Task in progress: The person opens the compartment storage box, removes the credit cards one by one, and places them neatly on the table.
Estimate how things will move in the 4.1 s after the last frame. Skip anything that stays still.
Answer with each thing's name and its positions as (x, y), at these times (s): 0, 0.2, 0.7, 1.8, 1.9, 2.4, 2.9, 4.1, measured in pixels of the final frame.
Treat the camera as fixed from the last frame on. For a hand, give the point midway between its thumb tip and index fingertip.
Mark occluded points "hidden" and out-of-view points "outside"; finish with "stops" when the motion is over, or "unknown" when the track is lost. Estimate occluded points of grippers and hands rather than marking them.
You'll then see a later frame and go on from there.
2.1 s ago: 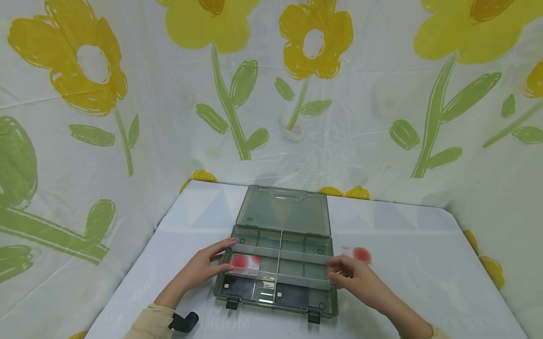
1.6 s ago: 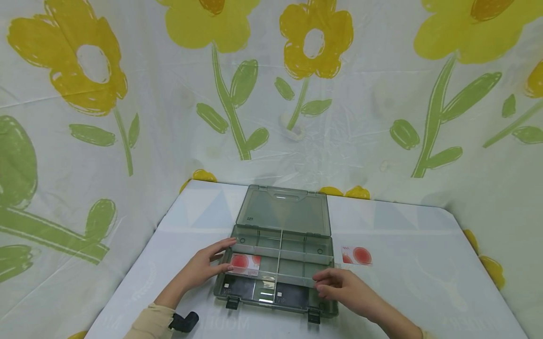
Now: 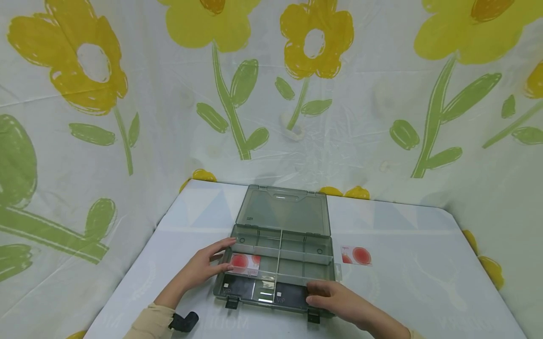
black credit card: (291, 296) (291, 296) (290, 293) (287, 292) (287, 292) (287, 292) (290, 291) (312, 283)
right hand: (305, 295) (305, 295) (305, 289) (291, 286) (290, 286) (289, 288) (293, 285) (318, 276)

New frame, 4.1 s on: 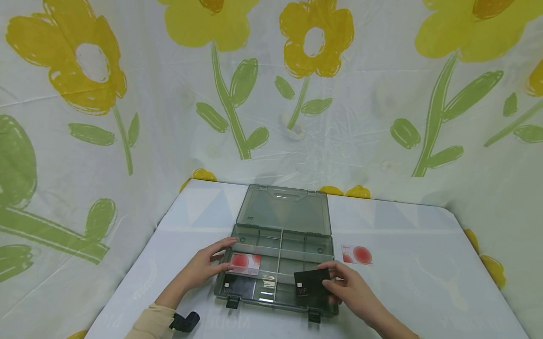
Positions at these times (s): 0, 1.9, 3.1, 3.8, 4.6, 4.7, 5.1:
black credit card: (312, 282) (389, 258) stops
right hand: (318, 276) (396, 252) (396, 254) (398, 255) (388, 256) (385, 256) (374, 256)

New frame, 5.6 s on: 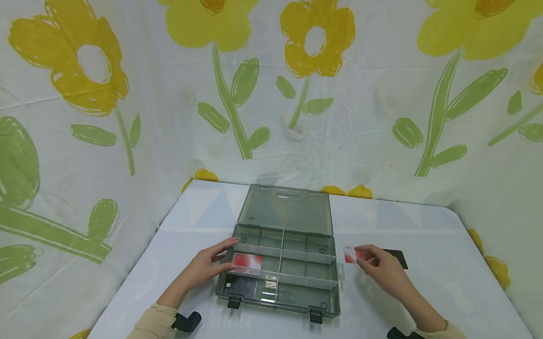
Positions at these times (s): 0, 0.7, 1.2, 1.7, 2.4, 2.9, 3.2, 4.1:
right hand: (354, 257) (323, 253) (301, 248) (279, 249) (258, 254) (251, 259) (248, 261) (251, 255)

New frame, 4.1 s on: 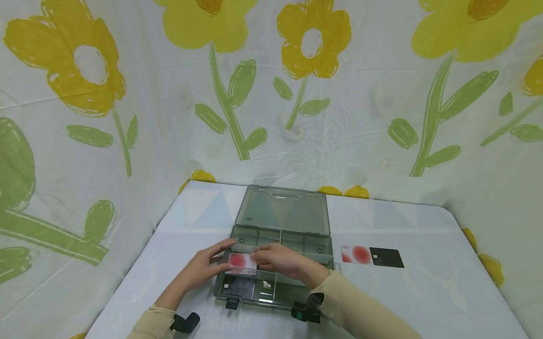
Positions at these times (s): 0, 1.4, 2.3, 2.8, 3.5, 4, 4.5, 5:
red and white credit card: (242, 264) (238, 257) (239, 257) (240, 255) (247, 255) (255, 254) (265, 257) (281, 259)
right hand: (249, 255) (241, 252) (239, 253) (243, 252) (252, 252) (261, 251) (272, 254) (288, 255)

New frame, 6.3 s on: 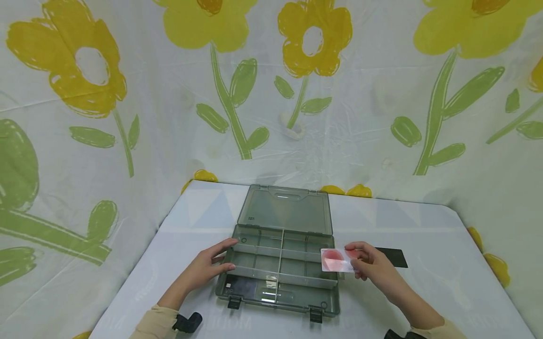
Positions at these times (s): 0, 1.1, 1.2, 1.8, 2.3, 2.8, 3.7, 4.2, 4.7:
red and white credit card: (338, 261) (363, 276) stops
right hand: (346, 256) (367, 273) (367, 274) (366, 275) (366, 276) (367, 273) (349, 268) (323, 262) (291, 263)

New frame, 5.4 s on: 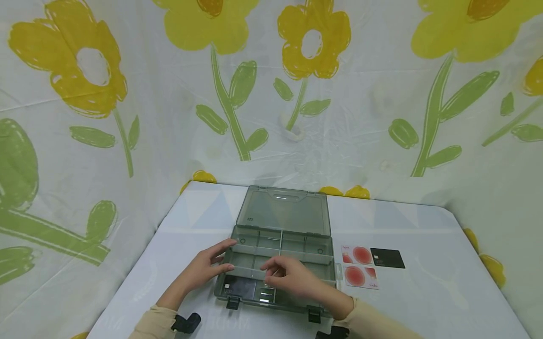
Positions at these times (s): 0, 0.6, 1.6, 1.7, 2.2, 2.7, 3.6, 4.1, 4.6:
right hand: (260, 276) (248, 282) (247, 283) (247, 282) (246, 281) (242, 274) (233, 277) (237, 279) (242, 278)

